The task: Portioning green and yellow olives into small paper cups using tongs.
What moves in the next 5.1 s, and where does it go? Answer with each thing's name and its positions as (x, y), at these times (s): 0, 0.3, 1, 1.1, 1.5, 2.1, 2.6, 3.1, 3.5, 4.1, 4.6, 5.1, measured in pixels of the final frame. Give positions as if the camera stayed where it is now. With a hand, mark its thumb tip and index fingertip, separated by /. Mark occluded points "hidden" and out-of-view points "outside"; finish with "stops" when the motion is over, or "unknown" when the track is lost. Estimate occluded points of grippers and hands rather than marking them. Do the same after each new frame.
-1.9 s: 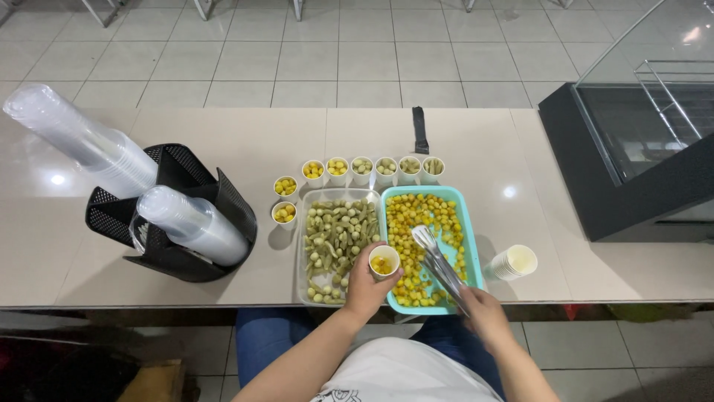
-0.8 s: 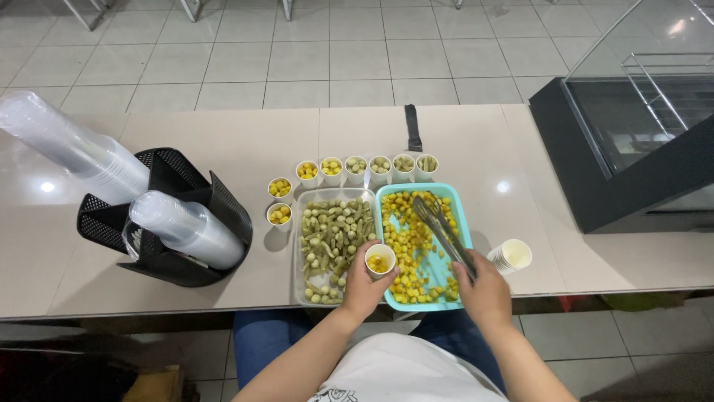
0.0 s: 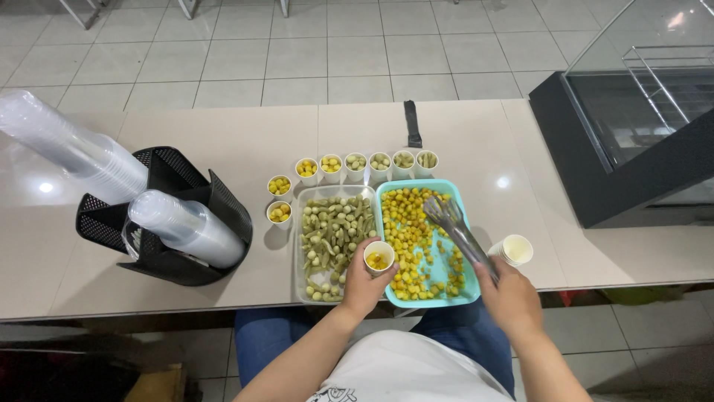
metal tongs: (460, 236) (452, 278) (412, 247) (414, 248) (445, 228) (453, 225) (446, 241) (445, 237) (424, 258) (454, 265) (429, 228) (439, 226)
right hand: (479, 263)/(492, 255) (484, 294)/(485, 306) (424, 259)/(419, 279) (426, 260)/(421, 279) (460, 259)/(468, 255) (471, 261)/(488, 249) (462, 267)/(473, 259) (469, 265)/(478, 252) (454, 286)/(460, 266) (480, 284)/(484, 294) (440, 242)/(436, 257) (451, 251)/(460, 249)

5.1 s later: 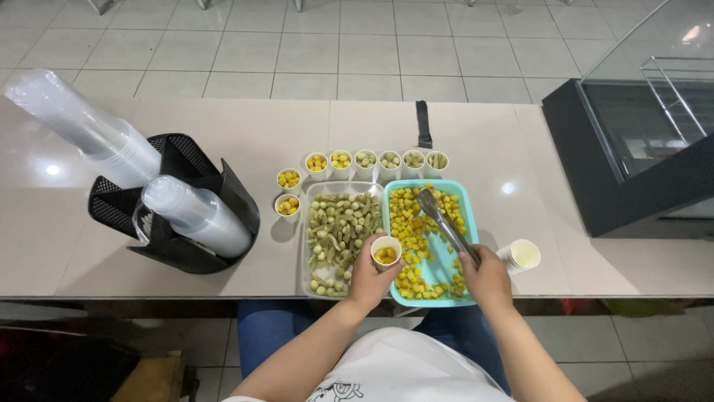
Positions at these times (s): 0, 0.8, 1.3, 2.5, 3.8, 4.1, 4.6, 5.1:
metal tongs: (448, 228) (473, 266) (432, 241) (466, 239) (451, 246) (458, 279) (418, 248) (456, 236)
right hand: (460, 253)/(469, 252) (506, 283)/(508, 289) (448, 257)/(440, 269) (479, 265)/(492, 256) (475, 274)/(478, 263) (493, 287)/(498, 304) (435, 271)/(431, 283) (469, 265)/(481, 253)

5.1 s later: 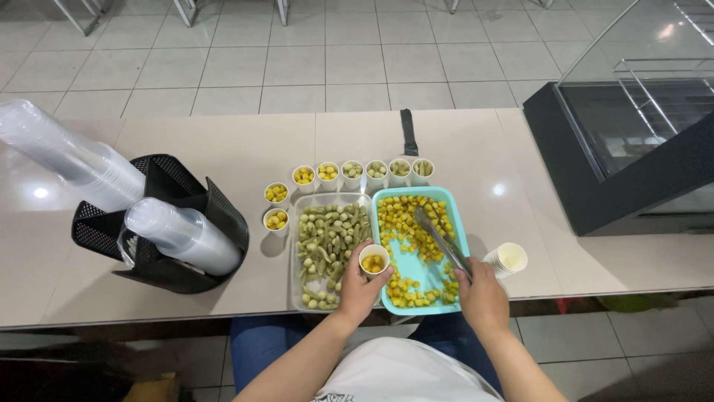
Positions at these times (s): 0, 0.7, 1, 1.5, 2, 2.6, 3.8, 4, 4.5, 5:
metal tongs: (444, 242) (465, 276) (442, 245) (431, 239) (456, 255) (412, 240) (448, 232) (445, 240) (447, 242) (444, 253)
right hand: (458, 270)/(470, 258) (492, 294)/(499, 311) (458, 266)/(453, 285) (444, 267)/(455, 257) (481, 277)/(491, 271) (428, 261)/(422, 277) (462, 268)/(477, 254) (459, 271)/(472, 262) (459, 272)/(469, 264) (472, 283)/(478, 270)

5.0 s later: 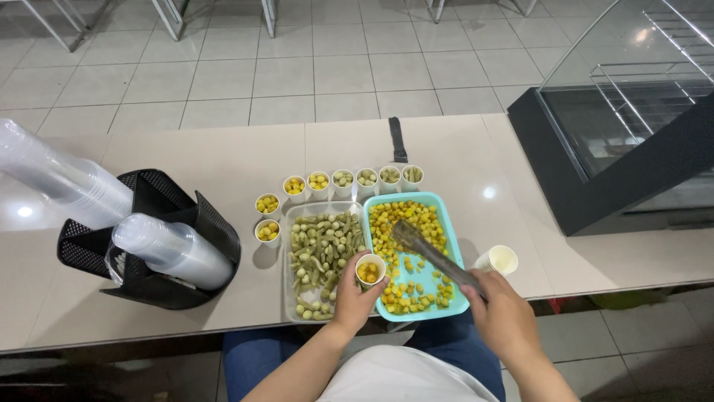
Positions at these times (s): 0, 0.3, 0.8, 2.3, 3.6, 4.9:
metal tongs: (436, 258) (421, 278) (446, 271) (400, 254) (451, 280) (432, 253)
right hand: (465, 288)/(470, 274) (452, 303)/(456, 285) (476, 288)/(480, 294) (415, 275)/(410, 282) (481, 298)/(483, 309) (449, 282)/(459, 270)

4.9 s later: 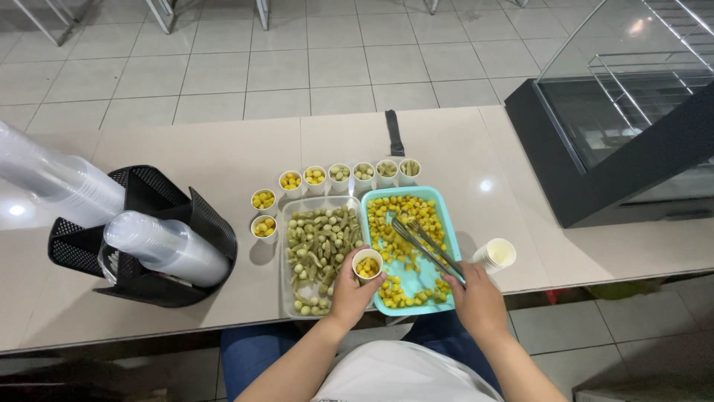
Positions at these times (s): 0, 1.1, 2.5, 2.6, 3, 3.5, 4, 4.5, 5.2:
metal tongs: (430, 248) (424, 260) (441, 271) (428, 261) (406, 245) (436, 241) (458, 259) (439, 255) (431, 242)
right hand: (447, 277)/(458, 265) (443, 284)/(451, 273) (470, 288)/(475, 304) (455, 281)/(457, 295) (419, 262)/(417, 276) (450, 269)/(461, 258) (485, 282)/(487, 288) (454, 279)/(452, 288) (443, 268)/(452, 258)

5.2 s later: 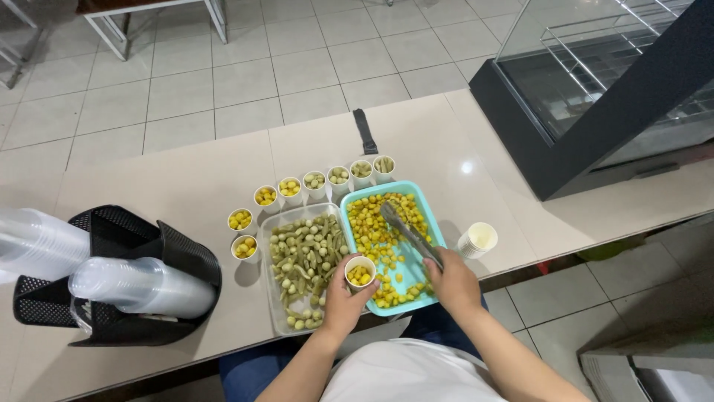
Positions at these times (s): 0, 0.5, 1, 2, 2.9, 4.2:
small white paper cup of yellow olives: (359, 274) (356, 272) (359, 272) (393, 246) (380, 259) (375, 270)
metal tongs: (412, 236) (419, 238) (414, 249) (447, 252) (442, 256) (394, 236)
left hand: (377, 282)/(362, 256) (376, 280)/(360, 256) (377, 281)/(361, 256) (411, 258)/(394, 230) (397, 271)/(385, 242) (392, 282)/(382, 255)
right hand: (427, 260)/(435, 249) (438, 266)/(445, 250) (434, 278)/(442, 261) (474, 284)/(480, 267) (462, 282)/(469, 267) (411, 255)/(412, 264)

